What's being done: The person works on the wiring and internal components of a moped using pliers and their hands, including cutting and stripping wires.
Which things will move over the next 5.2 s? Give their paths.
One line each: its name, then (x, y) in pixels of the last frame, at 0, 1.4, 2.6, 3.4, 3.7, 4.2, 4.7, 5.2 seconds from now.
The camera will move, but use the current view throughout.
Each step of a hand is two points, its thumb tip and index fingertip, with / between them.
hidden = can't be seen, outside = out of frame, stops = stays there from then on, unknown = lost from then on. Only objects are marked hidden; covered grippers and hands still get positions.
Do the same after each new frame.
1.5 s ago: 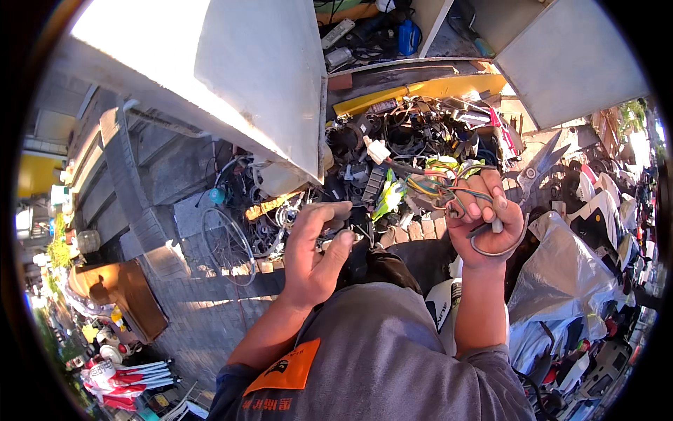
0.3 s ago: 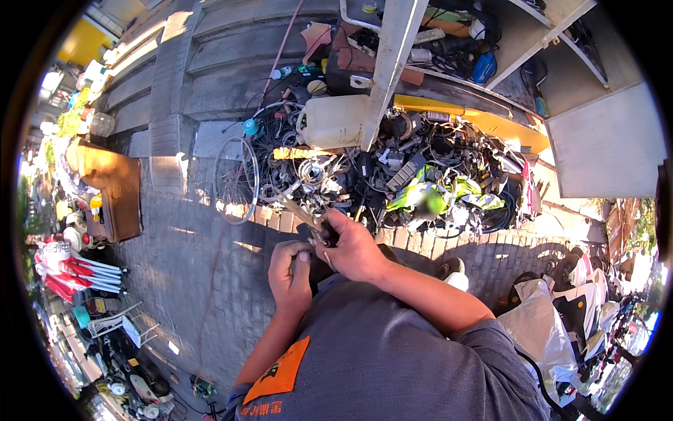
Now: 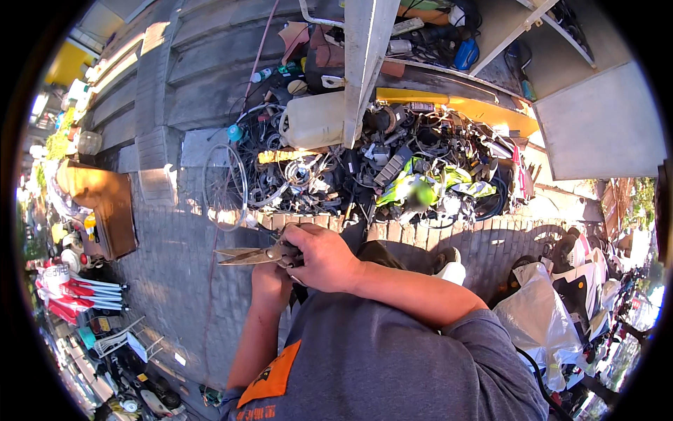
large metal scissors: (273, 254) (270, 221) (295, 193) (416, 170) (476, 143) (417, 184) (409, 183) (378, 201)
multicolored wire bundle with connector: (263, 232) (226, 190) (278, 172) (408, 168) (429, 145) hidden hidden hidden
short thin wire piece: hidden hidden hidden hidden hidden (397, 150) (386, 169) (332, 228)
left hand: (277, 249)/(292, 242) (223, 203)/(231, 209) (276, 192)/(277, 196) (408, 172)/(411, 181) (424, 131)/(431, 134) (380, 140)/(390, 143) (373, 162)/(381, 165) (328, 229)/(337, 227)
right hand: (291, 264)/(290, 242) (277, 232)/(296, 254) (305, 199)/(309, 218) (424, 183)/(432, 203) (468, 153)/(469, 169) (414, 195)/(410, 200) (408, 199)/(408, 208) (366, 222)/(368, 224)

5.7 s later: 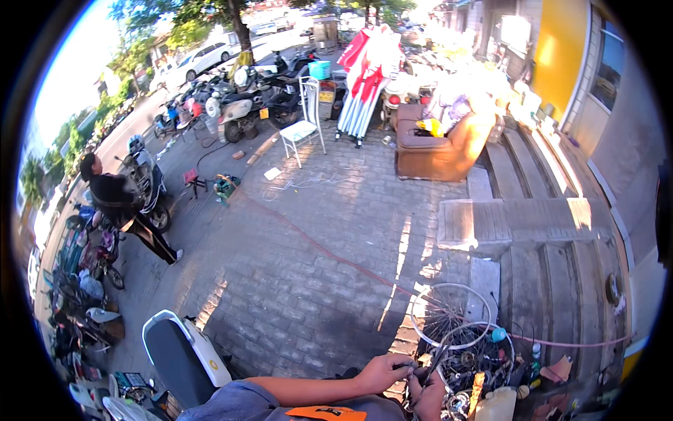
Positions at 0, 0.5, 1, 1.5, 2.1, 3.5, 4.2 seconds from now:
large metal scissors: (430, 369) (340, 257) (266, 188) (207, 167) (171, 158) (157, 153) (167, 166)
short thin wire piece: (409, 367) (296, 278) (231, 210) (202, 173) (168, 162) (150, 159) (168, 171)
left hand: (410, 371)/(413, 366) (316, 273)/(321, 271) (254, 215)/(255, 213) (201, 174)/(201, 174) (165, 164)/(165, 165) (150, 159)/(150, 159) (168, 172)/(168, 171)
right hand: (410, 377)/(416, 376) (336, 271)/(337, 270) (265, 198)/(267, 198) (204, 174)/(206, 174) (169, 161)/(172, 161) (156, 152)/(159, 150) (167, 165)/(169, 164)

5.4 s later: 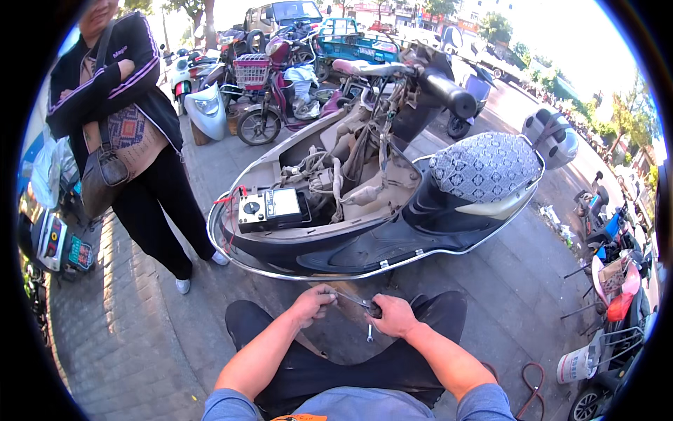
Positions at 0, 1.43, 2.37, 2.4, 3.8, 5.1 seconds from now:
large metal scissors: (366, 306) (389, 295) (383, 272) (384, 269) (376, 284) (367, 289)
short thin wire piece: (336, 296) (370, 289) hidden hidden hidden (348, 278)
left hand: (334, 296)/(335, 296) (367, 289)/(368, 295) (359, 291)/(366, 295) (360, 292)/(367, 296) (362, 293)/(363, 295) (352, 280)/(356, 281)
right hand: (367, 317)/(377, 307) (376, 299)/(383, 294) (379, 273)/(378, 273) (373, 280)/(373, 279) (365, 287)/(373, 285) (370, 300)/(381, 294)

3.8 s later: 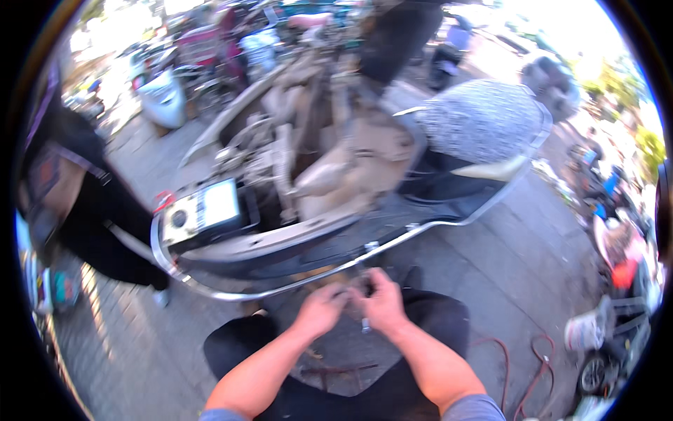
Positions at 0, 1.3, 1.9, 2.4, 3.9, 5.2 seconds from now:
large metal scissors: (363, 284) (352, 291) (372, 258) (395, 225) (345, 289) (346, 287)
left hand: (347, 295)/(349, 296) (330, 284)/(337, 283) (331, 295)/(337, 281) (339, 283)/(349, 287) (323, 282)/(326, 280) (341, 270)/(340, 275)
right hand: (349, 289)/(360, 285) (357, 306)/(371, 296) (372, 267)/(382, 267) (389, 235)/(402, 234) (356, 302)/(368, 292) (348, 295)/(350, 290)

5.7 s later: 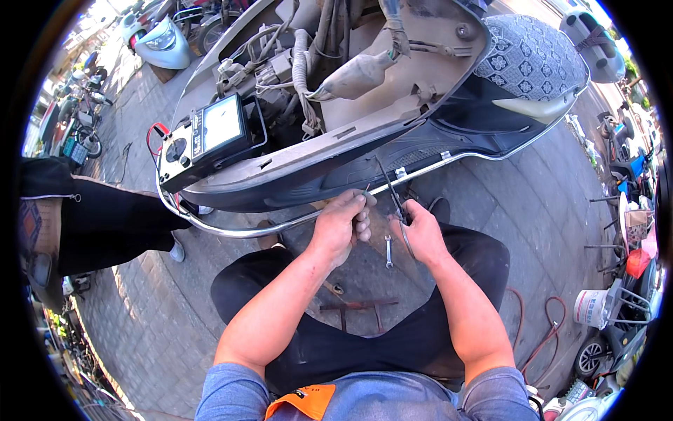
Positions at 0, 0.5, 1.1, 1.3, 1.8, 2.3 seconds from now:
large metal scissors: (397, 204) (410, 198) (409, 202) (405, 203) (419, 199) (392, 217)
short thin wire piece: (367, 192) (374, 207) (375, 210) (386, 226) (357, 217) (359, 200)
left hand: (361, 196)/(370, 201) (369, 199)/(380, 198) (376, 217)/(369, 215) (384, 232)/(381, 224) (361, 219)/(359, 218) (356, 201)/(360, 209)
right hand: (393, 218)/(403, 220) (377, 222)/(383, 213) (392, 220)/(400, 218) (390, 227)/(396, 222) (404, 215)/(417, 215) (387, 236)/(408, 226)

